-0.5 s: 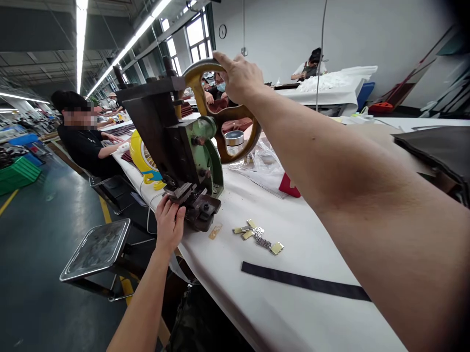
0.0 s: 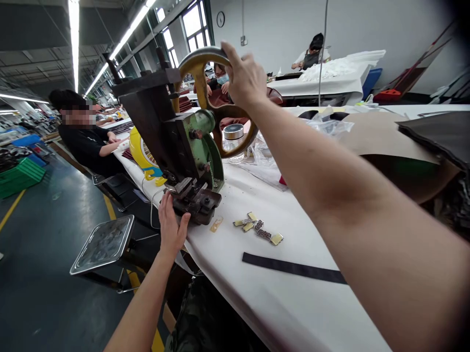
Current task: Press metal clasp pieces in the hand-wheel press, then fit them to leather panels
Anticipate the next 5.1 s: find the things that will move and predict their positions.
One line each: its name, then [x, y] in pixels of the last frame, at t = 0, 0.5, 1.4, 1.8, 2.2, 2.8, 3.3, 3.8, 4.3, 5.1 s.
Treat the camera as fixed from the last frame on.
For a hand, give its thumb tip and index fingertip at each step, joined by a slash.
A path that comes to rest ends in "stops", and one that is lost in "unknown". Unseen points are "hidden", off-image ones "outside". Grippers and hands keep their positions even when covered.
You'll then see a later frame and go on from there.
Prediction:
small metal clasp piece: [238, 223] [238, 223] [240, 222] [247, 217] [244, 220] [241, 227] [244, 228] [236, 226] [243, 227] hidden
left hand: [188, 211]/[175, 193] [184, 206]/[178, 197] [163, 262]/[162, 258] [246, 224]/[238, 212] [246, 224]/[245, 218] [239, 226]/[240, 227] [245, 227]/[244, 220] [227, 224]/[228, 222] [239, 228]/[240, 223] [183, 199]/[186, 195]
right hand: [230, 65]/[227, 43] [248, 83]/[246, 82] [248, 221]/[247, 224] [249, 222]/[246, 221] [244, 225]/[242, 224] [251, 241]/[247, 227] [244, 239]/[244, 225] [267, 261]/[257, 246] [241, 231]/[245, 239] [240, 235]/[241, 242]

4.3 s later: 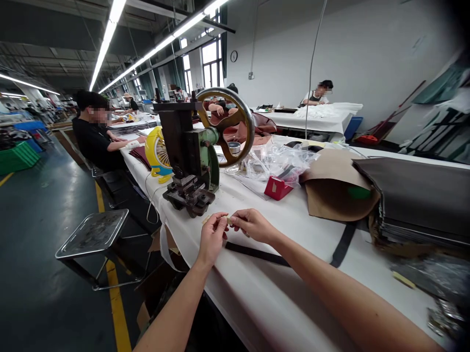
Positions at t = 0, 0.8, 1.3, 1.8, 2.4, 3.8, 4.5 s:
small metal clasp piece: [229, 219] hidden hidden hidden hidden hidden [176, 199]
left hand: [226, 217]/[227, 216] [185, 192]/[187, 190] [188, 200]/[186, 188] [189, 201]/[185, 188] [187, 203]/[178, 192] [183, 194]/[182, 194] [182, 194]/[178, 192]
right hand: [227, 218]/[229, 227] [226, 226]/[226, 233] [227, 226]/[228, 234] [227, 202]/[227, 207] unknown

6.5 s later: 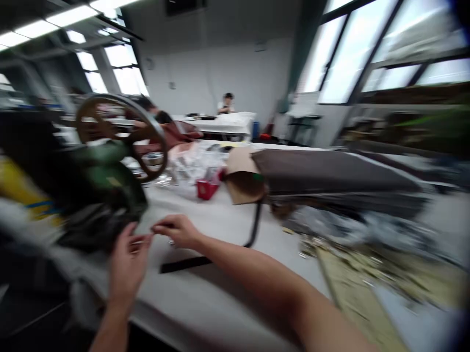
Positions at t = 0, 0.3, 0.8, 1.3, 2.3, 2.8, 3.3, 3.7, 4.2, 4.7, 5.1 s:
small metal clasp piece: [151, 233] [138, 244] hidden hidden hidden hidden hidden hidden hidden hidden hidden
right hand: [149, 230]/[147, 233] [141, 240]/[137, 241] [143, 251]/[138, 255] [142, 254]/[138, 257] [165, 141]/[162, 144] [132, 153]/[129, 132] [154, 231]/[160, 230] [134, 253]/[133, 251] [138, 261]/[134, 263] [136, 262]/[134, 264] [120, 109]/[133, 100]

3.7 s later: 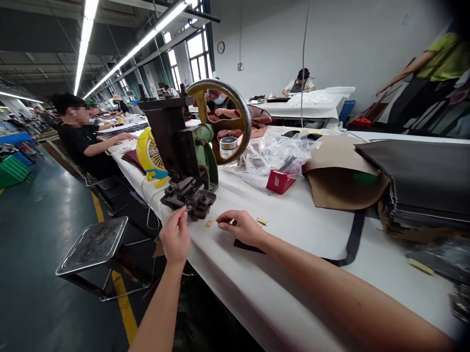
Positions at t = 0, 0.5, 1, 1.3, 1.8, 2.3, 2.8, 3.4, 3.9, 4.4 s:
small metal clasp piece: hidden hidden hidden hidden hidden hidden [243, 228] [220, 220] hidden hidden
left hand: [188, 213]/[187, 207] [185, 197]/[186, 195] [187, 204]/[187, 193] [186, 207]/[176, 194] [186, 206]/[176, 193] [182, 192]/[185, 195] [166, 261]/[162, 258] [213, 224]/[216, 217] [184, 196]/[184, 195] [185, 203]/[187, 192]
right hand: [218, 226]/[216, 224] [219, 233]/[215, 233] [218, 233]/[215, 234] [223, 95]/[232, 84] unknown

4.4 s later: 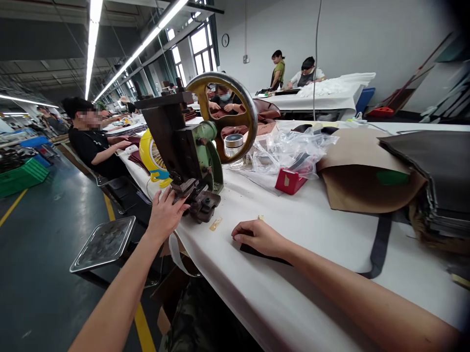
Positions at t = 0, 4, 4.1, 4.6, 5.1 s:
small metal clasp piece: hidden hidden hidden [264, 221] [227, 211]
left hand: [188, 205]/[190, 193] [181, 206]/[181, 202] [175, 206]/[174, 200] [200, 210]/[196, 207] [329, 241]/[302, 207]

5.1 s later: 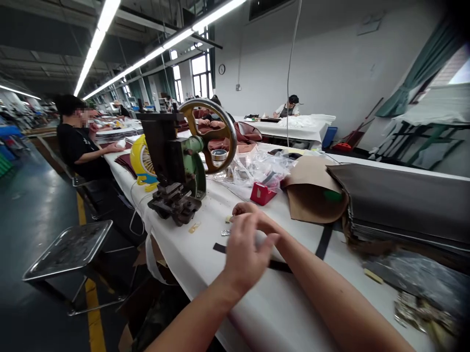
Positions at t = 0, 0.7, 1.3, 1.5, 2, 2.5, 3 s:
small metal clasp piece: [207, 214] [169, 201] hidden hidden hidden hidden hidden
left hand: [276, 234]/[262, 209] [169, 201]/[170, 199] [175, 211]/[172, 197] [179, 211]/[174, 195] [175, 210]/[166, 198] [176, 209]/[166, 200] [173, 196]/[171, 199]
right hand: [230, 220]/[234, 218] [212, 231]/[208, 232] [211, 232]/[207, 232] [211, 231]/[207, 232] [212, 191]/[209, 189] [226, 150]/[226, 149] [214, 120]/[223, 102]

